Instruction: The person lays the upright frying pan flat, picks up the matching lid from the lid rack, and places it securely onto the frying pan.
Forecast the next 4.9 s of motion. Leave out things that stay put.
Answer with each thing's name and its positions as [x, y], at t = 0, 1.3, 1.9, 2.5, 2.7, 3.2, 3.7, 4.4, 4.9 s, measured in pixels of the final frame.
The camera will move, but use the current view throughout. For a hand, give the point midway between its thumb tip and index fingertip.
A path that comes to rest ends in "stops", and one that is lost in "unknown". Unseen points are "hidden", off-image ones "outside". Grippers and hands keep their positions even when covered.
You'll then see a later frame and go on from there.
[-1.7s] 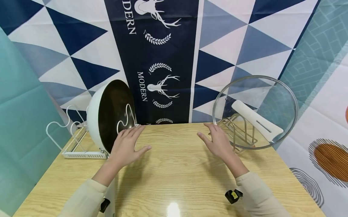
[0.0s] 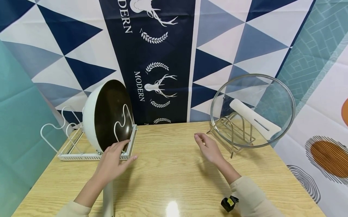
left hand: [138, 148] [128, 163] [119, 165] [110, 163] [109, 163] [108, 161] [109, 162] [114, 164] [116, 163]
right hand: [201, 134] [194, 140] [192, 141] [189, 143] [188, 143] [186, 144] [182, 146] [176, 146] [172, 148]

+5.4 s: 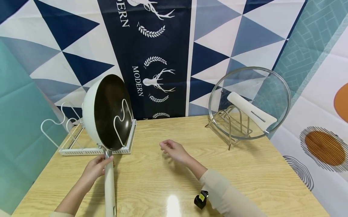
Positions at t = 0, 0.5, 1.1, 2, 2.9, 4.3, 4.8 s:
right hand: [166, 144] [160, 146] [158, 149] [153, 152] [150, 158] [144, 165] [140, 166]

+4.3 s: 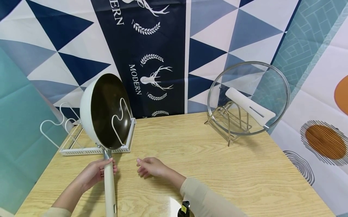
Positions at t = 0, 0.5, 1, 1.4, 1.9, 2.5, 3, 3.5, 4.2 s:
right hand: [143, 164] [139, 165] [134, 166] [132, 168] [129, 172] [127, 174] [124, 178] [119, 181] [109, 190]

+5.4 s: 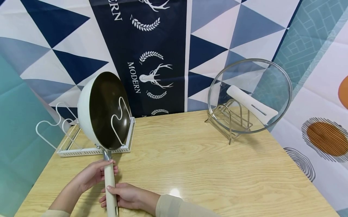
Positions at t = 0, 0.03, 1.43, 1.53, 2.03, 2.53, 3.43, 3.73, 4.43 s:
white frying pan with dark interior: [103, 114] [103, 114] [104, 114] [104, 114] [104, 113] [102, 111] [99, 108] [98, 106] [93, 100]

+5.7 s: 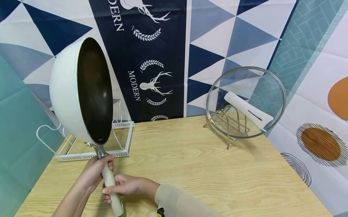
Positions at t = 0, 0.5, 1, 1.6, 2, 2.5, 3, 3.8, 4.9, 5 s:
white frying pan with dark interior: [85, 95] [82, 91] [82, 83] [77, 76] [85, 76] [90, 76] [100, 75] [111, 75] [128, 83] [131, 84]
left hand: [119, 157] [118, 157] [118, 154] [128, 149] [135, 147] [141, 149] [150, 149] [157, 152] [158, 150] [159, 149]
right hand: [112, 194] [111, 193] [112, 190] [123, 184] [129, 181] [137, 177] [145, 176] [151, 177] stops

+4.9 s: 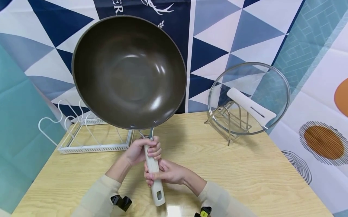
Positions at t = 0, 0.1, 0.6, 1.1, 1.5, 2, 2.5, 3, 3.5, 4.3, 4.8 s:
white frying pan with dark interior: [130, 78] [133, 79] [145, 81] [151, 79] [150, 88] [153, 86] [159, 91] [159, 96] [161, 97] [160, 101] [162, 106]
left hand: [160, 146] [161, 145] [167, 143] [171, 145] [171, 145] [172, 147] [175, 148] [177, 148] [178, 149] [180, 151] [181, 151]
right hand: [152, 175] [153, 175] [155, 176] [158, 176] [162, 177] [161, 175] [165, 171] [168, 177] [168, 178] [171, 179] [174, 179]

